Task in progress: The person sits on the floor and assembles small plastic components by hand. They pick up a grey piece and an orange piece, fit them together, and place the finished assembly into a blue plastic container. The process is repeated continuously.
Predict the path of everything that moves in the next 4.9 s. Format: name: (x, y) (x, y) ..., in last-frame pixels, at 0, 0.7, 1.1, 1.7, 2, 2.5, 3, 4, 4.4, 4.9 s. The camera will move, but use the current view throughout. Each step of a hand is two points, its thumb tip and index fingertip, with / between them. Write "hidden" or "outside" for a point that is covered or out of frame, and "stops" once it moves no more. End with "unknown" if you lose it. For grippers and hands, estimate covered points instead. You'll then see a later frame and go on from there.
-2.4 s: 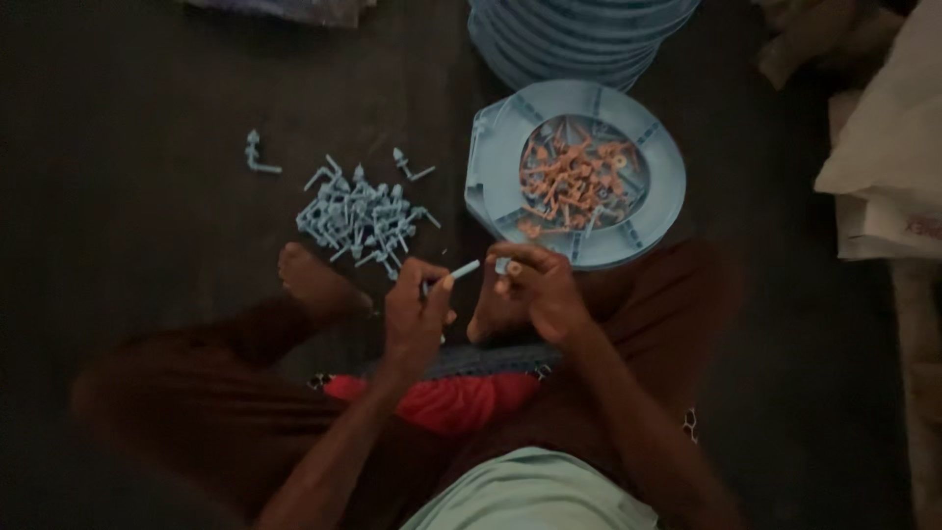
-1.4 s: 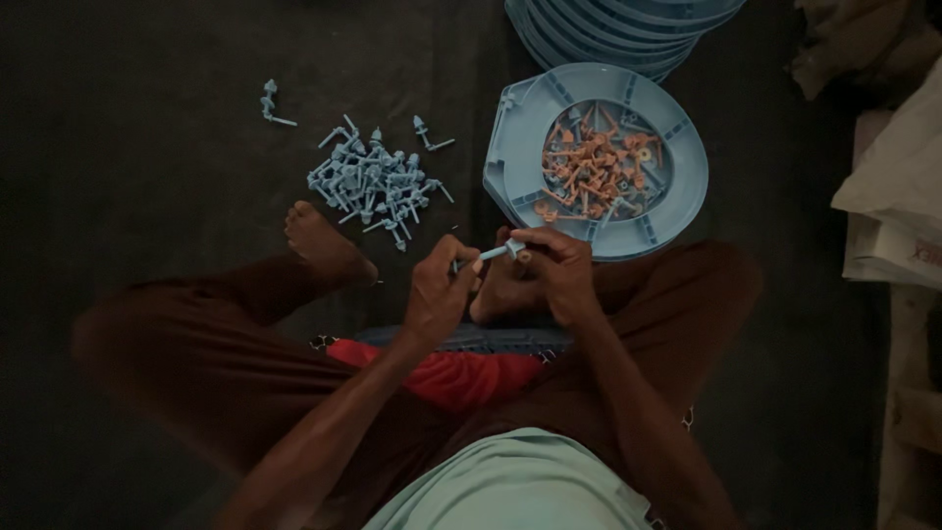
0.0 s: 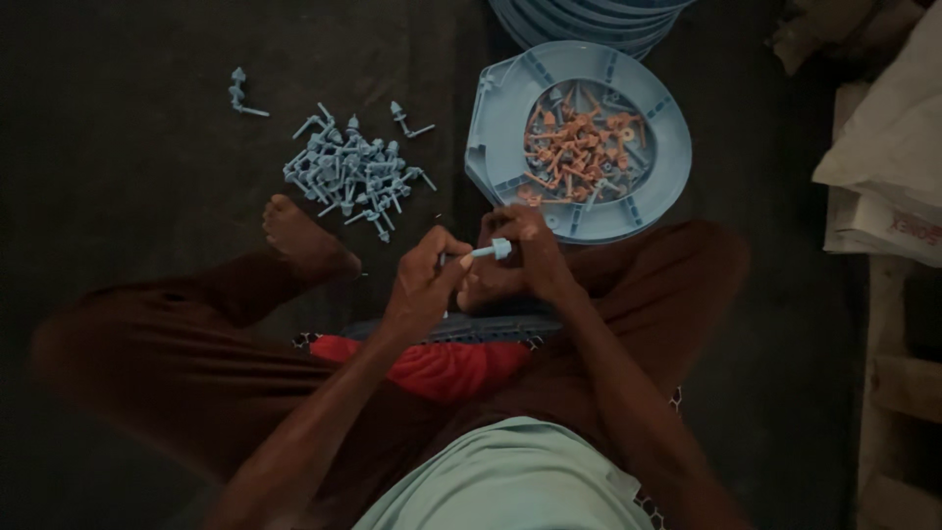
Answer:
blue L-shaped plastic bolt: (474, 253) (467, 255) (466, 258) (411, 227) hidden hidden hidden hidden hidden hidden
blue plastic nut: (502, 249) (491, 250) (486, 253) (432, 218) hidden hidden hidden hidden hidden hidden
blue L-shaped plastic bolt: hidden hidden hidden hidden hidden hidden hidden hidden (642, 100) (515, 165)
left hand: (467, 256)/(465, 257) (465, 255)/(463, 256) (464, 256)/(462, 259) (414, 227)/(413, 219) (337, 115)/(302, 75) (403, 37)/(394, 7) (395, 48)/(384, 22) (412, 56)/(401, 34) (431, 71)/(421, 47) (404, 73)/(397, 45)
right hand: (523, 226)/(493, 228) (578, 262)/(528, 216) (543, 221)/(511, 218) (511, 235)/(507, 235) (526, 221)/(522, 217) (607, 86)/(612, 96) (605, 83)/(612, 95) (588, 84)/(593, 90) (656, 87)/(656, 95) (534, 157)/(534, 159)

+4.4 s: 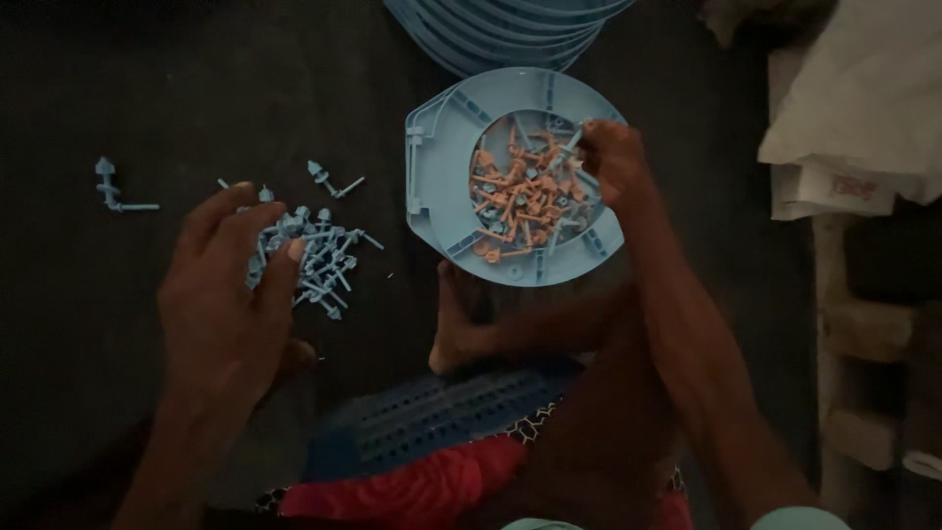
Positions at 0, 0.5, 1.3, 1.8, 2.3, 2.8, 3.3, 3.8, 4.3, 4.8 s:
blue L-shaped plastic bolt: (574, 144) (448, 258) hidden hidden hidden hidden hidden (613, 114) (547, 182) (435, 300)
left hand: (295, 244)/(275, 210) (253, 270)/(233, 230) (170, 274)/(135, 236) (164, 294)/(122, 260) (199, 295)/(162, 254) (199, 296)/(154, 251) (203, 290)/(169, 249) (218, 303)/(182, 258) (318, 325)/(301, 291) (413, 363)/(383, 302)
right hand: (586, 127)/(588, 137) (467, 245)/(468, 244) (572, 157)/(571, 154) (541, 111)/(566, 93) (556, 136)/(572, 116) (554, 128)/(579, 136) (578, 122)/(586, 118) (562, 134)/(562, 131) (522, 208)/(512, 195) (446, 309)/(437, 306)

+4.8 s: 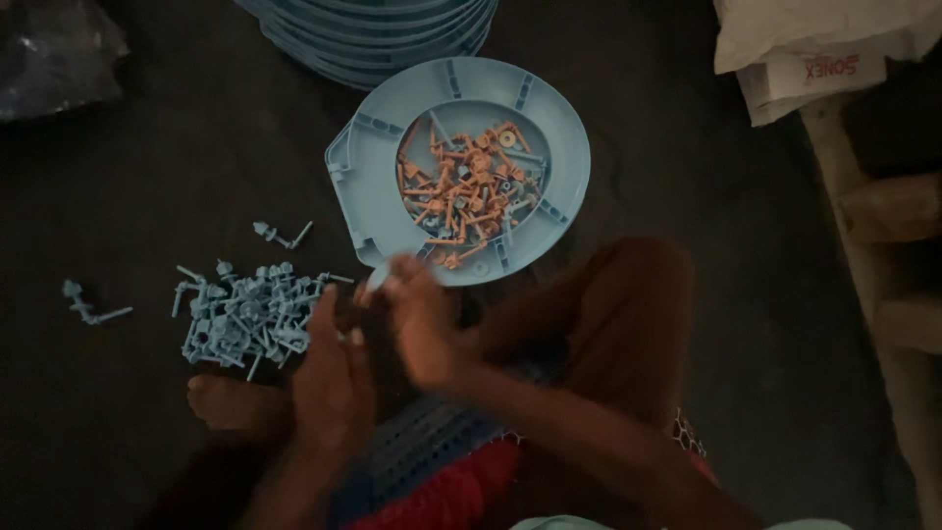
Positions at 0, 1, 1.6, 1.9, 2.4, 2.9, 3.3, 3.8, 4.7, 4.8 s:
blue L-shaped plastic bolt: (378, 277) (256, 256) (273, 277) (274, 269) (319, 314) (380, 379) (368, 388) (381, 356) (339, 373) (340, 377)
blue plastic washer: hidden hidden hidden hidden (466, 214) (412, 331) (416, 315) (372, 365) (321, 385) (322, 387)
left hand: (359, 332)/(326, 288) (302, 290)/(275, 244) (291, 296)/(264, 278) (280, 277)/(270, 259) (314, 332)/(307, 312) (383, 401)/(362, 376) (371, 403)/(352, 378) (373, 386)/(352, 350) (328, 381)/(322, 373) (328, 383)/(323, 376)
right hand: (390, 283)/(382, 282) (530, 121)/(536, 127) (525, 133)/(525, 118) (531, 137)/(535, 128) (483, 212)/(488, 216) (424, 333)/(421, 328) (431, 316)/(430, 310) (389, 378)/(383, 366) (418, 327)/(406, 315) (418, 333)/(406, 319)

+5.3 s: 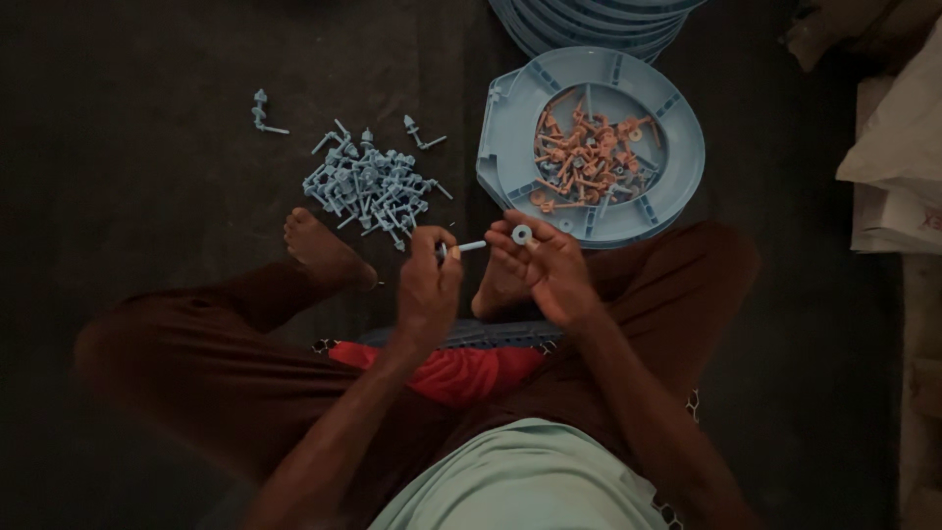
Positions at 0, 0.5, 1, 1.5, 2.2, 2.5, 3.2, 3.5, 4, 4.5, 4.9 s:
blue L-shaped plastic bolt: (461, 247) (482, 258) (475, 261) (473, 259) (474, 264) (458, 270) (484, 281) (457, 270) (432, 271) (458, 253) (446, 272)
blue plastic washer: (442, 250) (468, 261) (466, 261) (464, 258) (463, 268) (460, 266) (491, 256) (505, 252) (470, 284) (467, 281) (457, 278)
blue plastic nut: (521, 234) (509, 253) (495, 258) (490, 261) (501, 257) (542, 249) (538, 260) (536, 264) (507, 292) hidden hidden
left hand: (451, 249)/(447, 242) (478, 258)/(470, 249) (476, 257)/(472, 252) (475, 256)/(471, 254) (457, 248)/(474, 265) (445, 245)/(469, 262) (468, 264)/(476, 260) (448, 247)/(463, 257) (420, 235)/(413, 243) (453, 249)/(446, 255) (427, 245)/(436, 246)
right hand: (527, 241)/(511, 219) (508, 262)/(506, 239) (502, 267)/(497, 256) (492, 276)/(493, 241) (497, 268)/(496, 239) (544, 242)/(529, 236) (477, 290)/(470, 262) (500, 267)/(498, 235) (465, 300)/(467, 266) (473, 289)/(469, 260) (475, 293)/(475, 273)

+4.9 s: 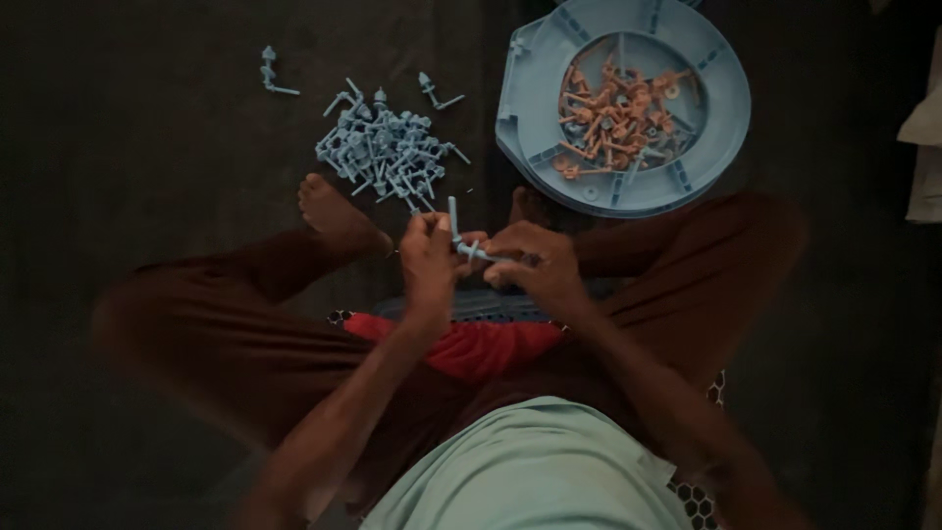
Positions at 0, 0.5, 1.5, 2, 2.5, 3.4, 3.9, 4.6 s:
blue L-shaped plastic bolt: (461, 246) (502, 236) (497, 235) (492, 232) (496, 234) (491, 238) (482, 236) hidden
blue plastic washer: (473, 252) (491, 243) (475, 244) (468, 239) (470, 239) (468, 242) (462, 240) hidden
blue plastic nut: hidden hidden (528, 217) (525, 222) (529, 224) (520, 232) (511, 229) hidden
left hand: (441, 217)/(450, 218) (510, 245)/(496, 214) (496, 239)/(487, 237) (486, 234)/(482, 236) (489, 236)/(486, 240) (489, 238)/(485, 240) (478, 236)/(476, 240) (373, 75)/(360, 45)
right hand: (491, 268)/(491, 247) (533, 219)/(524, 222) (539, 212)/(535, 204) (529, 235)/(523, 214) (547, 228)/(543, 196) (605, 283)/(578, 187) (631, 210)/(593, 161) (535, 219)/(527, 211)

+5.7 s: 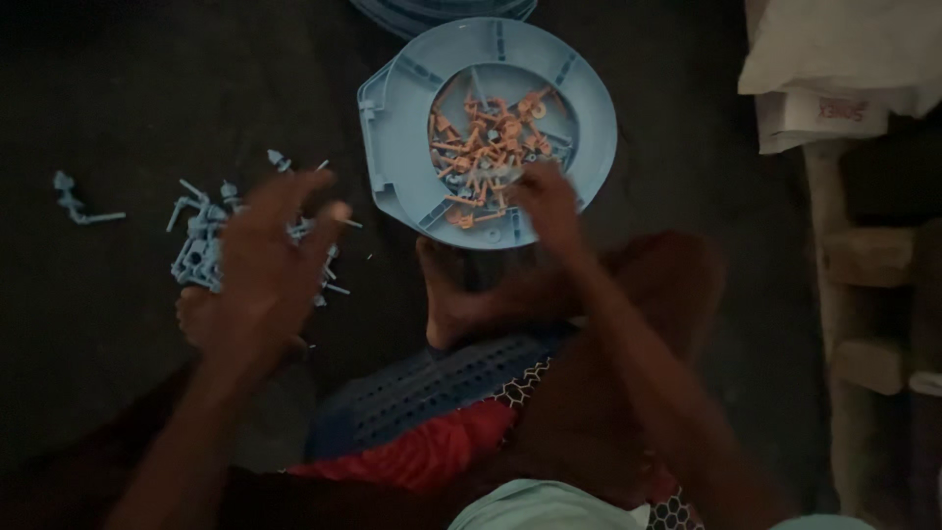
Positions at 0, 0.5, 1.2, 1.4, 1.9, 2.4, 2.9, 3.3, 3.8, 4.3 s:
blue bolt with pale pink nut: (496, 180) (401, 265) (391, 264) (394, 263) (391, 241) (434, 91) (455, 62) stops
blue bolt with grey nut: hidden hidden hidden hidden hidden hidden hidden (552, 157) (570, 164) (474, 174)
left hand: (340, 216)/(322, 179) (387, 275)/(393, 250) (382, 279)/(392, 259) (384, 279)/(393, 260) (383, 257)/(387, 243) (427, 108)/(420, 102) (391, 208)/(383, 184) (373, 233)/(372, 208) (388, 244)/(383, 216) (353, 248)/(342, 216)
right hand: (509, 191)/(518, 186) (448, 240)/(411, 230) (440, 244)/(424, 244) (444, 239)/(428, 247) (499, 196)/(496, 200) (551, 170)/(550, 158) (541, 159)/(541, 152) (553, 156)/(556, 153) (569, 161)/(570, 155) (554, 174)/(549, 170)

